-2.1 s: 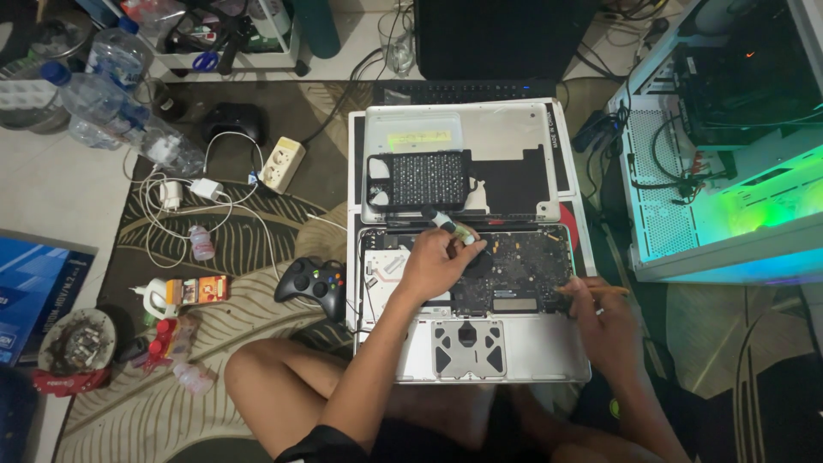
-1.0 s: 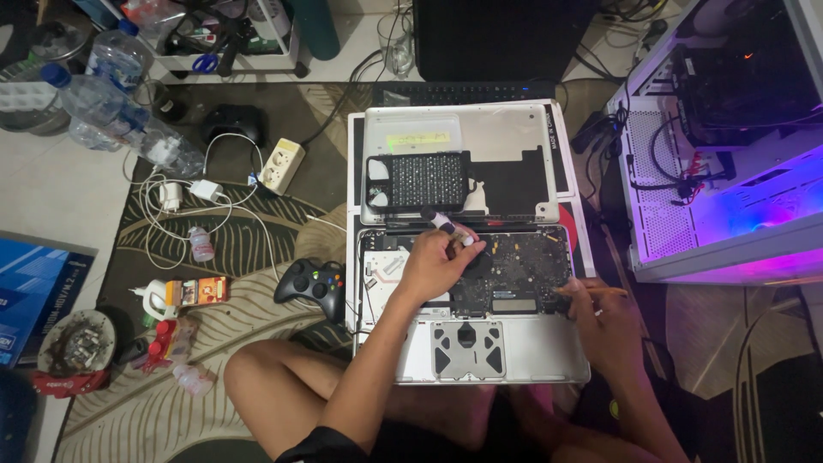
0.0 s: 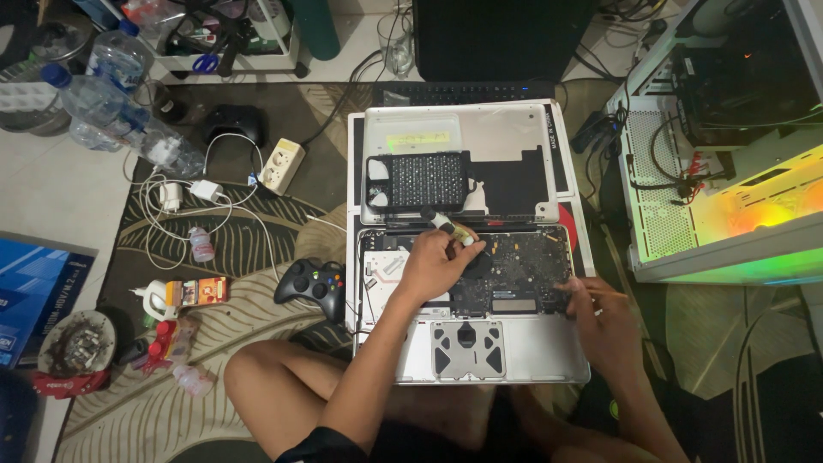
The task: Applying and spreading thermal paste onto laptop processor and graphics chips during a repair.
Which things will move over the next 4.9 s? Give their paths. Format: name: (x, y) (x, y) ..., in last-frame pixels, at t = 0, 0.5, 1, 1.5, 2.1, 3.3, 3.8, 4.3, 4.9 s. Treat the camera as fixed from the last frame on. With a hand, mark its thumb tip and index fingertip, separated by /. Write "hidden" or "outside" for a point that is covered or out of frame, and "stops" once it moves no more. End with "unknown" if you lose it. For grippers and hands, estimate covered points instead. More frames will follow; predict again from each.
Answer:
left hand: (476, 248)/(474, 244) (478, 249)/(474, 244) (477, 250)/(474, 246) (480, 247)/(465, 261) (477, 249)/(475, 245) (478, 245)/(468, 256) (477, 249)/(474, 246) (477, 249)/(474, 245) (477, 246)/(466, 260)

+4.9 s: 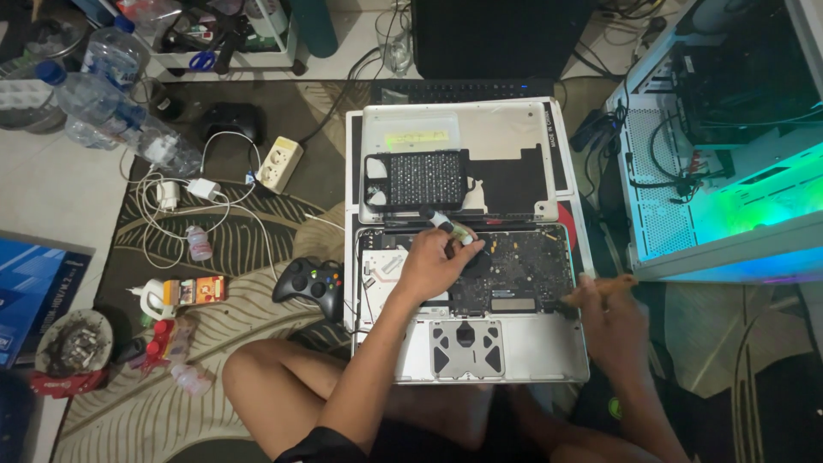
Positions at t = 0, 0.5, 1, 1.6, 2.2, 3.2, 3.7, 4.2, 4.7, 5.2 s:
small paintbrush with orange wooden handle: (599, 289) (597, 290) (604, 291) (605, 300) (606, 310) (603, 313) (580, 295) (564, 277) (593, 285) (582, 270)
left hand: (476, 245)/(465, 259) (476, 247)/(470, 247) (478, 247)/(474, 242) (474, 245)/(474, 245) (474, 243)/(471, 245) (478, 248)/(466, 259) (475, 244)/(459, 265) (480, 247)/(474, 256) (479, 249)/(474, 250) (480, 247)/(457, 271)
right hand: (586, 283)/(578, 296) (582, 277)/(567, 296) (583, 279)/(583, 293) (591, 292)/(584, 301) (593, 298)/(583, 311) (585, 301)/(581, 317) (569, 281)/(562, 304) (547, 266)/(548, 281) (578, 271)/(568, 280) (577, 257)/(559, 268)

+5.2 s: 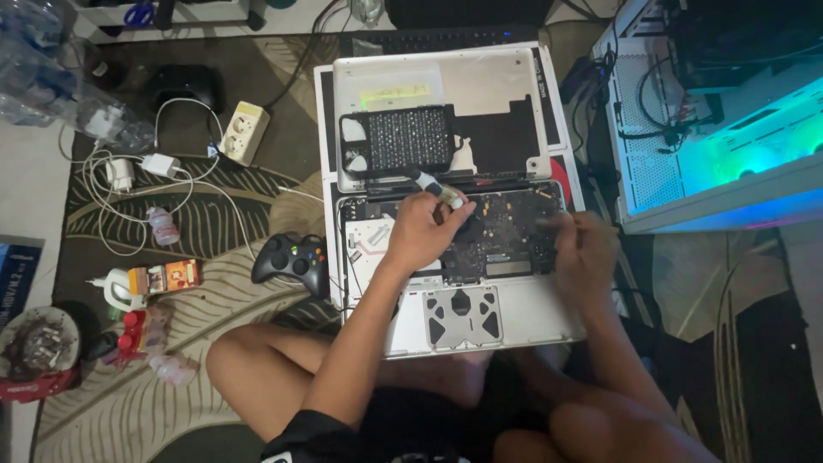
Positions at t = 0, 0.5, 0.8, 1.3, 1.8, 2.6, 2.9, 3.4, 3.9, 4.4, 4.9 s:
small paintbrush with orange wooden handle: (572, 228) (576, 211) (565, 208) (552, 225) (531, 210) (528, 225) (526, 234) (518, 233) (505, 238) (498, 241) (489, 259)
left hand: (468, 210)/(445, 236) (469, 211)/(446, 234) (466, 213)/(459, 217) (467, 212)/(461, 211) (470, 209)/(449, 233) (466, 209)/(461, 212) (466, 210)/(462, 207) (455, 199)/(455, 198) (457, 201)/(456, 210) stops
right hand: (567, 215)/(549, 227) (569, 200)/(555, 212) (549, 199)/(542, 216) (539, 215)/(531, 238) (510, 204)/(506, 215) (513, 218)/(506, 235) (510, 220)/(502, 240) (498, 230)/(498, 239) (487, 233)/(483, 238) (474, 241)/(477, 254) (471, 262)/(466, 269)

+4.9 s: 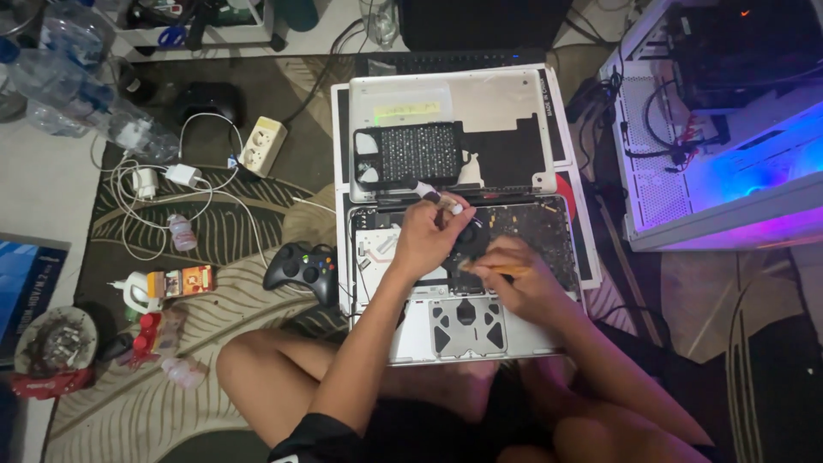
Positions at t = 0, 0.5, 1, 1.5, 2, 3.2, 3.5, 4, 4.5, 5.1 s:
small paintbrush with orange wooden handle: (496, 269) (512, 259) (524, 251) (529, 242) (531, 248) (535, 244) (539, 243) (545, 239) (561, 234) (525, 233)
small black and white tube-shaped tool: (438, 198) (439, 198) (439, 199) (440, 199) (440, 200) (442, 201) (442, 201) (447, 204) (457, 186) (461, 180)
left hand: (468, 215)/(467, 217) (468, 214)/(459, 236) (468, 215)/(465, 218) (469, 216)/(467, 216) (470, 216)/(467, 218) (470, 216)/(468, 215) (471, 217)/(469, 215) (473, 216)/(469, 226) (485, 208)/(479, 213) (490, 202)/(484, 205)
right hand: (479, 272)/(474, 278) (488, 258)/(497, 274) (500, 245)/(503, 259) (508, 242)/(504, 243) (516, 240)/(512, 252) (524, 240)/(516, 254) (522, 236)/(512, 248) (529, 226)/(519, 248) (549, 244)/(554, 254) (518, 238)/(514, 234)

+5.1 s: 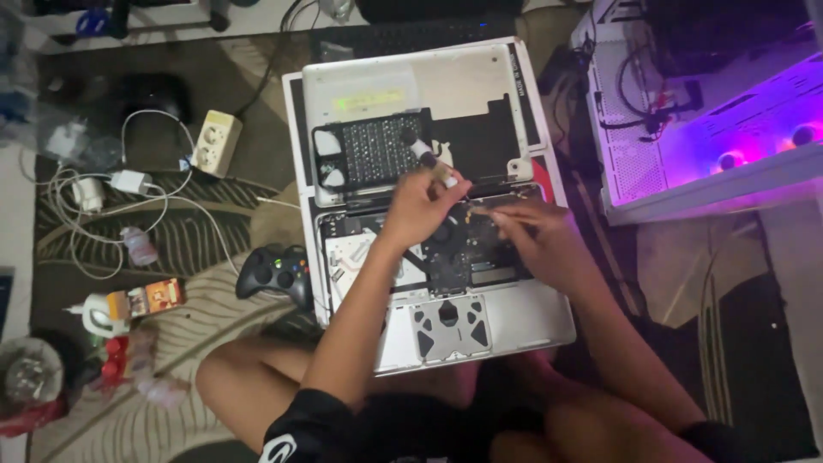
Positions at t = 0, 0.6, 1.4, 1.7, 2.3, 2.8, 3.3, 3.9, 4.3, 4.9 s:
right hand: (497, 222)/(493, 218) (502, 214)/(494, 219) (496, 216)/(490, 218) (491, 218)/(491, 220) (499, 217)/(498, 225) (499, 217)/(498, 225) (495, 219)/(495, 236) (493, 222)/(491, 231) (495, 219)/(494, 230) (486, 220)/(493, 239)

